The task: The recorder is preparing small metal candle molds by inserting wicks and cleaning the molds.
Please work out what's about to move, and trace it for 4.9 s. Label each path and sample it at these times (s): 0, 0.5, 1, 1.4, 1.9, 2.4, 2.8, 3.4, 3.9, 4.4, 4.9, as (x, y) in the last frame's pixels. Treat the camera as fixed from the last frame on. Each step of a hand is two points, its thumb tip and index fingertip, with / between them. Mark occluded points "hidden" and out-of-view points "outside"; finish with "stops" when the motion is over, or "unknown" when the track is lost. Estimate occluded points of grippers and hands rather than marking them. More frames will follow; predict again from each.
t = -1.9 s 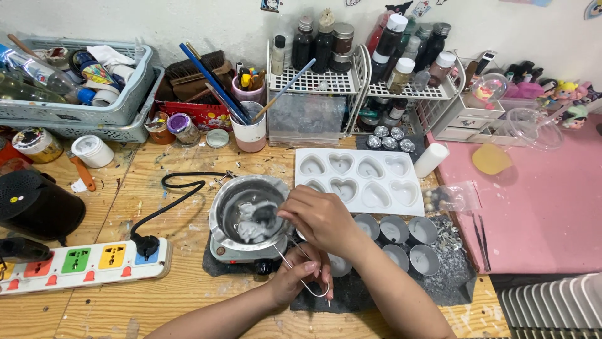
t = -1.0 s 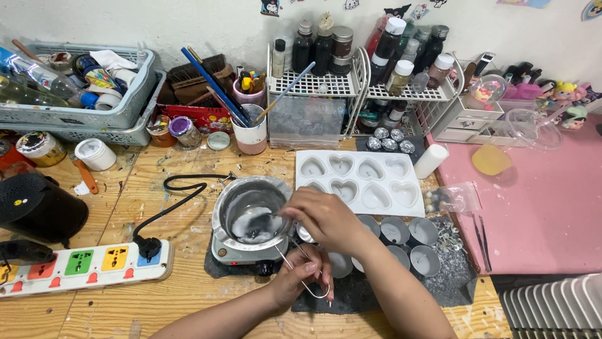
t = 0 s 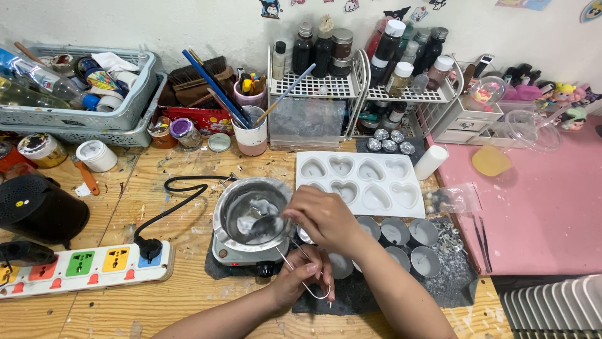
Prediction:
metal spoon: (273, 223) (275, 221) (278, 218) (270, 219) (272, 211) (287, 203) (282, 231) (286, 208) (278, 197) (276, 210) (282, 210)
right hand: (285, 215)/(284, 215) (284, 217)/(284, 216) (285, 218)/(288, 215) (277, 223)/(274, 217) (281, 219)/(283, 210) (294, 193)/(288, 200) (290, 214)/(287, 215) (301, 185)/(297, 195) (313, 174)/(302, 185) (294, 199)/(293, 202) (300, 182)/(293, 198)

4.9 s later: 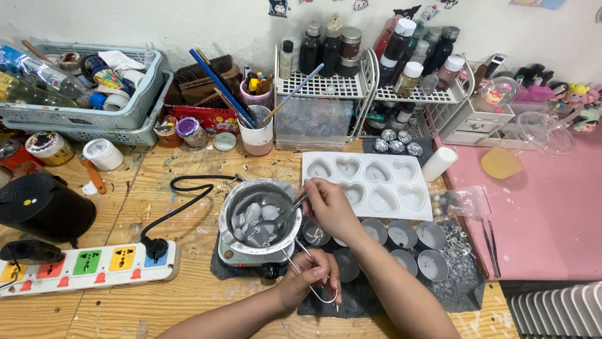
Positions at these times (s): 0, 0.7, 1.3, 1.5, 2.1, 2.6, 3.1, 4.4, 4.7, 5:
metal spoon: (288, 212) (278, 211) (284, 206) (283, 222) (284, 224) (288, 220) (283, 212) (285, 228) (280, 208) (284, 220)
right hand: (306, 184)/(299, 199) (292, 213)/(289, 207) (314, 184)/(304, 194) (305, 203)/(300, 210) (294, 219)/(296, 218) (296, 219)/(297, 216) (294, 215)/(296, 212) (292, 220)/(289, 222) (291, 216)/(292, 211) (298, 213)/(297, 215)

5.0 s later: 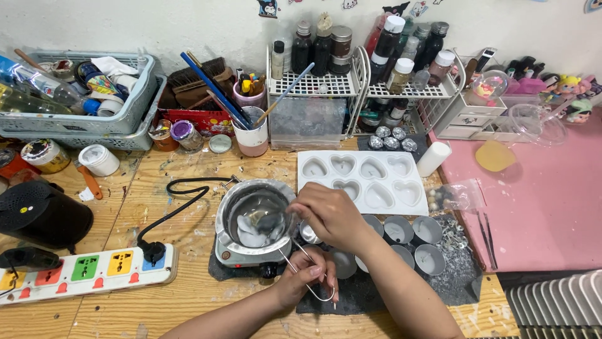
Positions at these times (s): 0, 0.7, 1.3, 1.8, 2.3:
right hand: (292, 210)/(291, 211) (292, 208)/(292, 206) (287, 211)/(287, 209) (285, 218)/(285, 213) (285, 220)/(283, 213)

